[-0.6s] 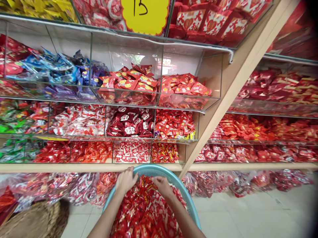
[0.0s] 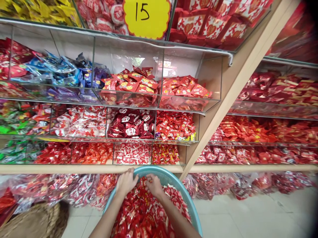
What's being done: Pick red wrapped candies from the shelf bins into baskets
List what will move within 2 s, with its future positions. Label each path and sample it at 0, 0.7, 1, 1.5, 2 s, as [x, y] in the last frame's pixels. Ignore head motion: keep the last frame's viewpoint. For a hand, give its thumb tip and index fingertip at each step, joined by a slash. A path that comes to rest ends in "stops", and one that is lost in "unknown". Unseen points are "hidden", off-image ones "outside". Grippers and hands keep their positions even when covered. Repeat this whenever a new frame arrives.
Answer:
right hand: [146, 181]/[146, 177] [167, 158]/[166, 154] [169, 154]/[177, 152] stops

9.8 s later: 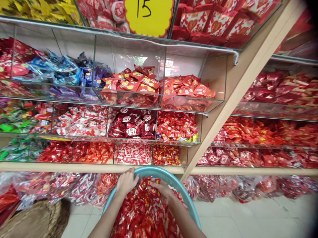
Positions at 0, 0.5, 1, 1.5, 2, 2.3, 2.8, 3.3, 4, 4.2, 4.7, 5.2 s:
right hand: [151, 182]/[152, 181] [138, 182]/[141, 180] [150, 174]/[150, 176] [149, 183]/[149, 180] [143, 187]/[144, 185] [139, 181]/[141, 181] [140, 178]/[142, 179] [152, 184]/[152, 178] [152, 182]/[153, 182] [150, 185]/[150, 186] [147, 179]/[148, 180] [157, 175]/[156, 176]

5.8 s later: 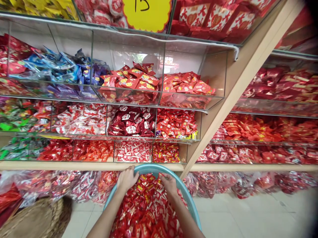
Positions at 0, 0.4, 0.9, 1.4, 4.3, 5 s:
right hand: [160, 174]/[161, 175] [160, 176]/[159, 178] [162, 172]/[161, 171] [168, 153]/[175, 152] [169, 153]/[170, 151] [173, 149]/[174, 149]

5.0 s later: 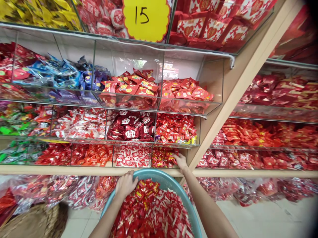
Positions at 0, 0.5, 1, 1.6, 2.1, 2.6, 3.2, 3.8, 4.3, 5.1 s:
handful of red and gold wrapped candies: [173, 157] [168, 170] [154, 180] [154, 180] [157, 182] [153, 184] [158, 182] [148, 190] [150, 186] hidden
right hand: [173, 154]/[173, 154] [166, 163]/[167, 165] [154, 178]/[154, 179] [153, 176]/[153, 179] [156, 180]/[156, 181] [150, 185]/[150, 184] [155, 182]/[155, 180] [143, 193]/[144, 193] [148, 185]/[147, 185] [146, 199]/[145, 199]

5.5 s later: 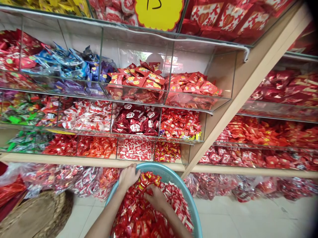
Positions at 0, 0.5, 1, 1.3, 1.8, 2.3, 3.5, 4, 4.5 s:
right hand: [146, 195]/[146, 191] [157, 178]/[155, 180] [155, 184]/[157, 179] [154, 184]/[156, 179] [162, 178]/[161, 175] [158, 174]/[161, 171] [166, 151]/[174, 154] [160, 153]/[171, 152] [157, 158]/[167, 152]

